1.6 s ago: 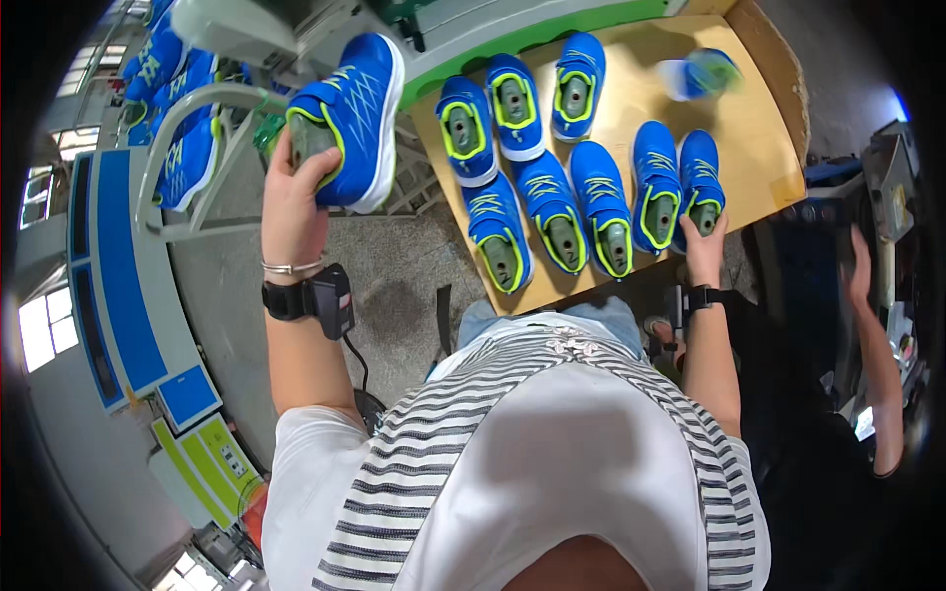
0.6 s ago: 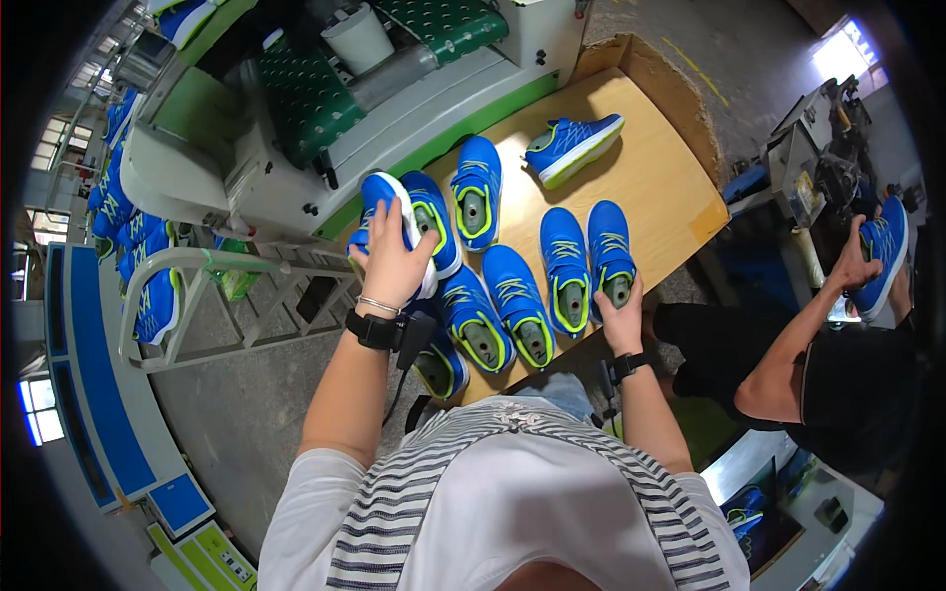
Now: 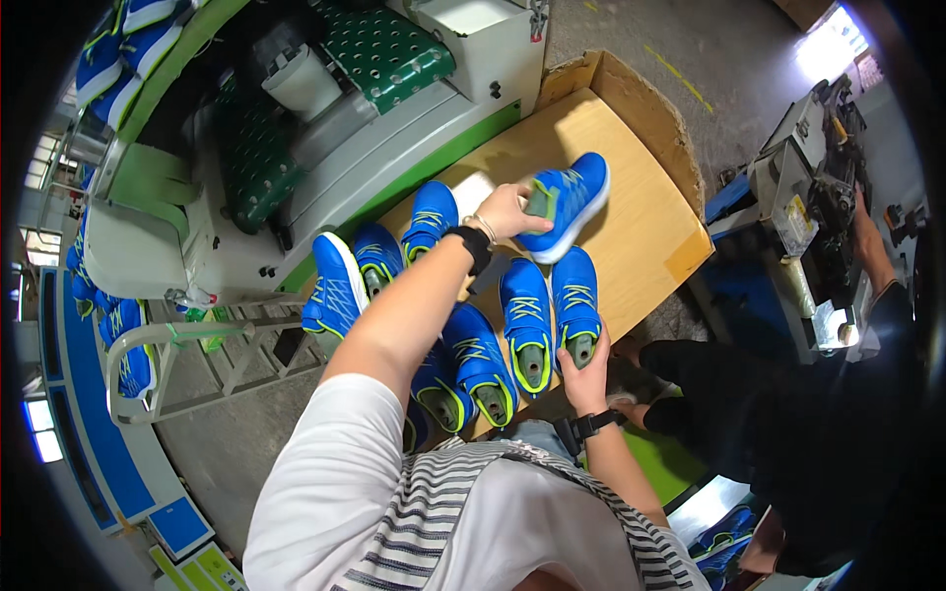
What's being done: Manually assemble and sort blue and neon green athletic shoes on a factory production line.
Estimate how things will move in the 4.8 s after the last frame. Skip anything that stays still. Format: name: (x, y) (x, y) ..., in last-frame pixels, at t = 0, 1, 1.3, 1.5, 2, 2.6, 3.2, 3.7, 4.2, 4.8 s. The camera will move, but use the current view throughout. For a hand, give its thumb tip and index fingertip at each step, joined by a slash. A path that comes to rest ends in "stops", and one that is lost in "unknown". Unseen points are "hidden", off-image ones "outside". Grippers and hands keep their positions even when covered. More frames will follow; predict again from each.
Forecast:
blue and neon green shoe: (576, 303) (578, 292) (572, 296) (571, 300) (566, 302) (353, 35) (341, 26) (334, 21) (334, 21) hidden
blue and neon green shoe: (565, 204) (400, 266) (401, 276) stops
blue and neon green shoe: hidden (450, 220) (450, 220) (482, 163) (482, 158) (218, 140) (218, 121) (218, 121) (218, 121) hidden
left hand: (549, 224)/(523, 185) (437, 322)/(379, 291) (482, 239)/(450, 187) (481, 192)/(463, 141) (473, 155)/(484, 180) (202, 149)/(239, 135) (278, 333)/(304, 295) (440, 405)/(467, 376) (444, 391)/(469, 369) (450, 360)/(476, 338)
right hand: (562, 353)/(599, 317) (566, 332)/(602, 301) (563, 337)/(599, 305) (557, 344)/(593, 310) (560, 351)/(597, 315) (383, 45)/(409, 2) (501, 281)/(512, 249) (506, 339)/(541, 307) (518, 442)/(543, 429) (529, 587)/outside

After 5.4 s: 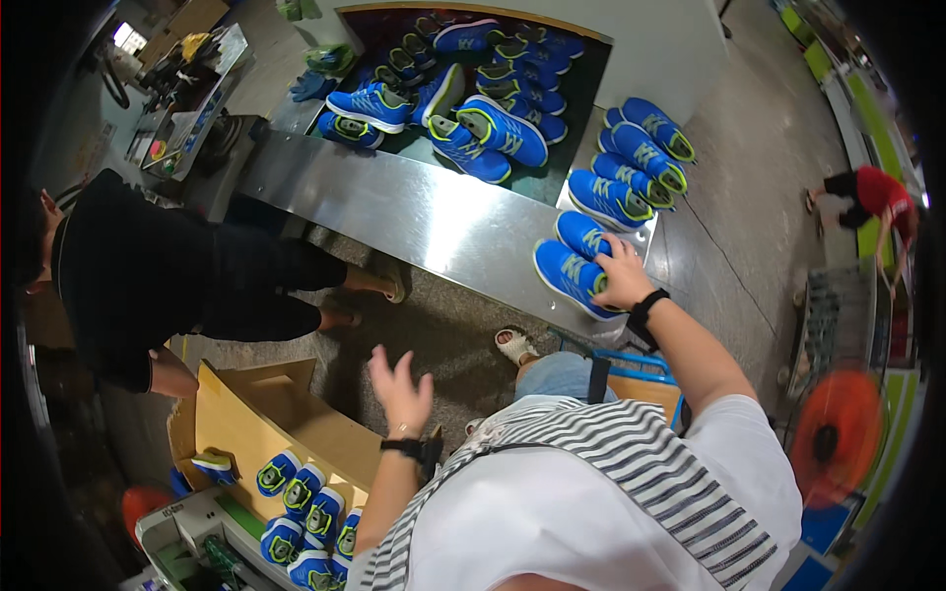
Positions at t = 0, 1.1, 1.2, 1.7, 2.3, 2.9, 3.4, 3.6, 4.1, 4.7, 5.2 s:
blue and neon green shoe: (503, 130) (462, 109) (456, 118) (419, 440) (407, 452) (373, 452) (400, 494) (400, 504) (390, 501) (398, 517) (399, 503)
left hand: (426, 380)/(409, 355) (471, 474)/(464, 474) (456, 440)/(453, 439) (386, 451)/(392, 435) (390, 469)/(392, 461) (375, 471)/(370, 446) (401, 515)/(397, 523) (409, 529)/(421, 526) (407, 502)/(400, 516) (426, 510)/(404, 529) (429, 506)/(403, 503)
right hand: (598, 302)/(598, 264) (470, 111)/(483, 90) (459, 115)/(458, 83) (390, 439)/(374, 432) (430, 435)/(412, 416) (383, 414)/(360, 450) (396, 466)/(377, 466) (404, 497)/(353, 488) (399, 492)/(356, 476) (375, 507)/(359, 492) (374, 483)/(367, 480)

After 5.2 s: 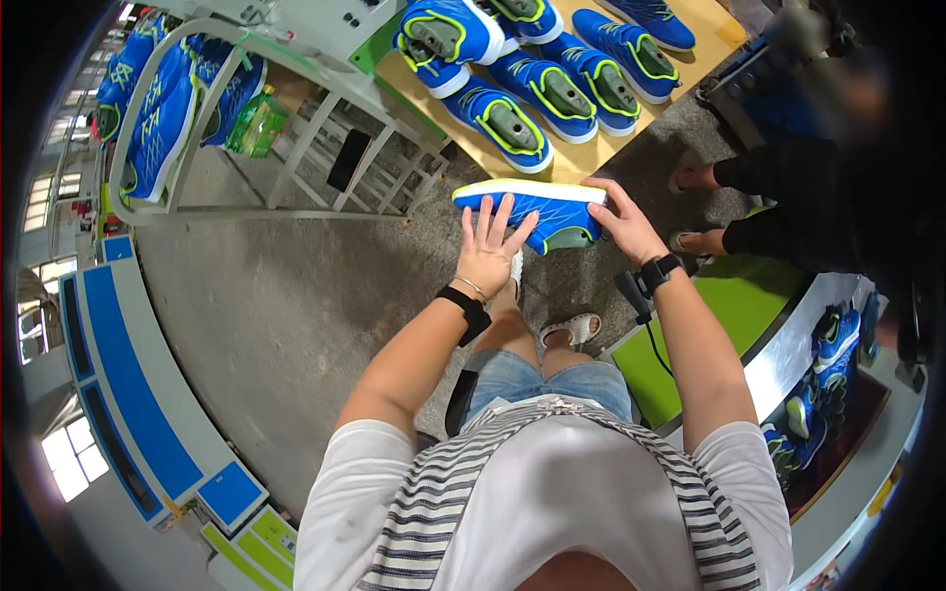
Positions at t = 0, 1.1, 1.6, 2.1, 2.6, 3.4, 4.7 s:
blue and neon green shoe: (525, 13) (525, 13) (525, 13) (525, 13) (525, 13) (525, 13) outside
blue and neon green shoe: (628, 53) (628, 53) (628, 53) (628, 51) outside hidden outside
blue and neon green shoe: (535, 211) (521, 213) (537, 148) outside outside outside outside
left hand: (510, 242)/(535, 218) (497, 192)/(511, 184) (532, 140)/(496, 62) outside outside outside outside
right hand: (589, 205)/(585, 186) (533, 200)/(552, 195) (565, 133)/(532, 145) (643, 84)/(659, 50) outside outside outside

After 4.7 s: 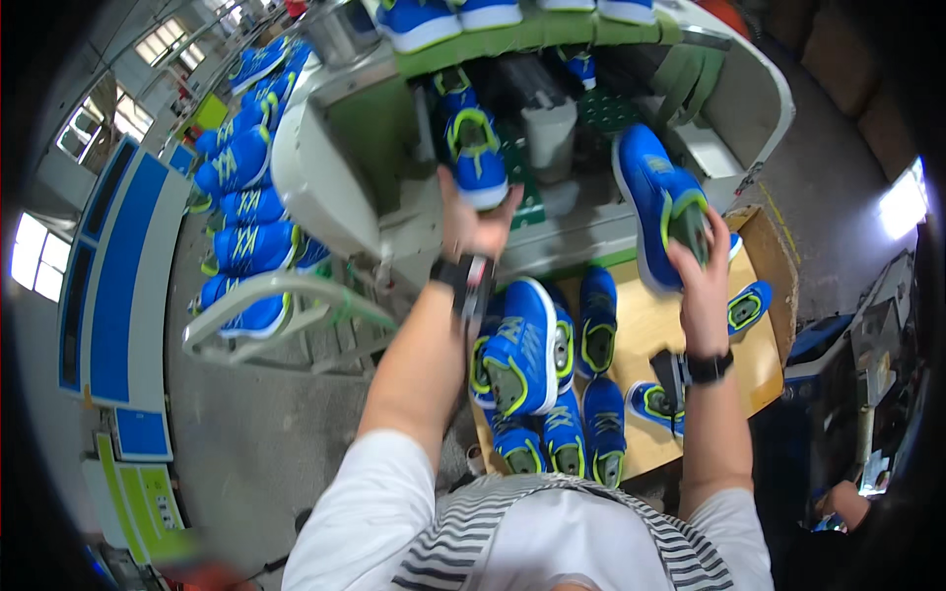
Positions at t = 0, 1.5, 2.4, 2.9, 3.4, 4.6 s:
blue and neon green shoe: (662, 204) (714, 154) stops
blue and neon green shoe: (475, 154) (521, 120) stops
blue and neon green shoe: (655, 405) (687, 396) (719, 412) (688, 421) stops
blue and neon green shoe: hidden (626, 315) (657, 412) stops
left hand: (436, 164)/(479, 160) (653, 343)/(620, 283) (614, 382)/(611, 377) (646, 313)/(637, 293) (707, 306)/(690, 277) (648, 335)/(626, 344)
right hand: (676, 247)/(700, 204) (661, 411)/(703, 387) (707, 431)/(737, 420) (660, 450)/(697, 436) stops

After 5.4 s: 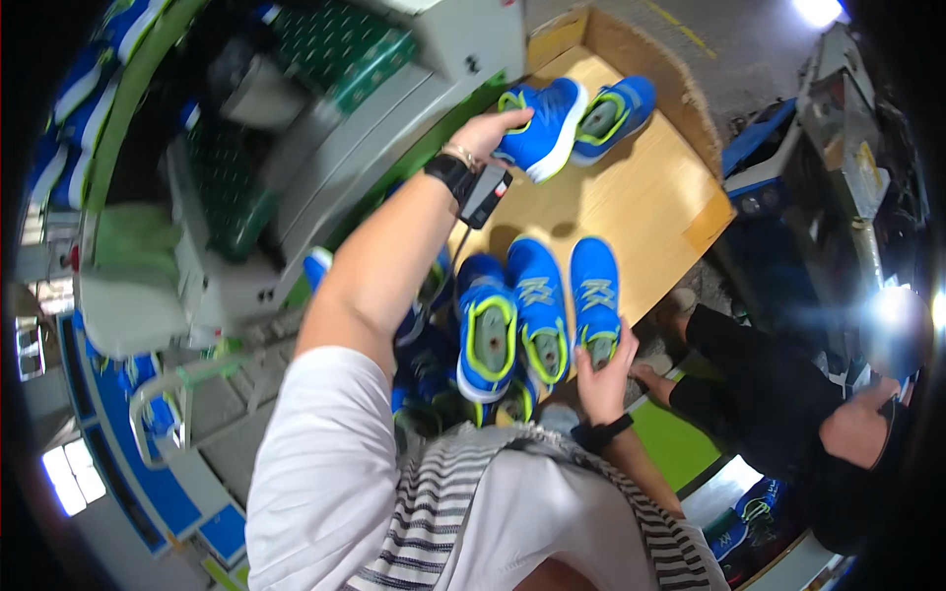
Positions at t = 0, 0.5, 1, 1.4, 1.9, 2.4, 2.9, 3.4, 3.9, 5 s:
blue and neon green shoe: (596, 300) (605, 298) (606, 300) (604, 299) (601, 302) (599, 264) (276, 1) stops
blue and neon green shoe: (542, 127) (255, 312) (397, 257) (381, 272) stops
blue and neon green shoe: (612, 118) (612, 118) (612, 118) (612, 118) (612, 118) (612, 118) (612, 118) (612, 118) (612, 118) (633, 117)
blue and neon green shoe: hidden hidden hidden (559, 179) (559, 179) (410, 210) (209, 119) (198, 130) stops
blue and neon green shoe: hidden hidden hidden hidden hidden hidden hidden hidden (533, 184) (415, 141)
left hand: (528, 110)/(533, 127) (242, 310)/(251, 272) (421, 255)/(369, 207) (488, 311)/(477, 253) (507, 209)/(559, 136) (388, 212)/(416, 173) (224, 117)/(198, 135) (334, 294)/(260, 235) (520, 194)/(486, 157) (426, 170)/(416, 125)
right hand: (584, 352)/(625, 319) (598, 332)/(637, 301) (594, 327)/(633, 297) (594, 331)/(633, 302) (587, 346)/(629, 314) (606, 306)/(649, 257) (310, 14)/outside (495, 283)/(491, 251) (575, 372)/(588, 343) (612, 95)/(659, 105)

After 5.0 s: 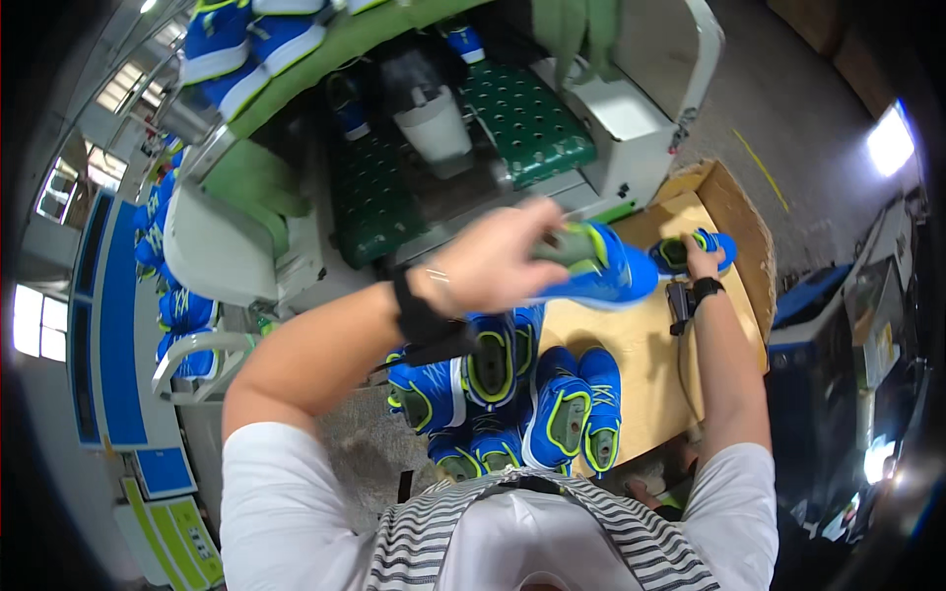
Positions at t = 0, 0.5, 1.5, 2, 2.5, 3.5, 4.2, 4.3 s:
blue and neon green shoe: (693, 254) (536, 158) (466, 96) (466, 96) hidden hidden hidden hidden
blue and neon green shoe: (591, 266) (315, 190) (351, 357) hidden hidden hidden hidden hidden
blue and neon green shoe: hidden hidden hidden outside outside (541, 573) (511, 524) (510, 526)
left hand: (557, 275)/(559, 234) (322, 184)/(298, 189) (460, 457)/(461, 434) (518, 563)/(541, 561) outside outside/(580, 570) (508, 510)/(511, 505) (508, 510)/(512, 507)
right hand: (682, 231)/(715, 246) (572, 175)/(586, 117) (546, 531)/(557, 521) outside/(505, 589) outside outside/(582, 576) (498, 564)/(535, 539) (495, 566)/(531, 542)

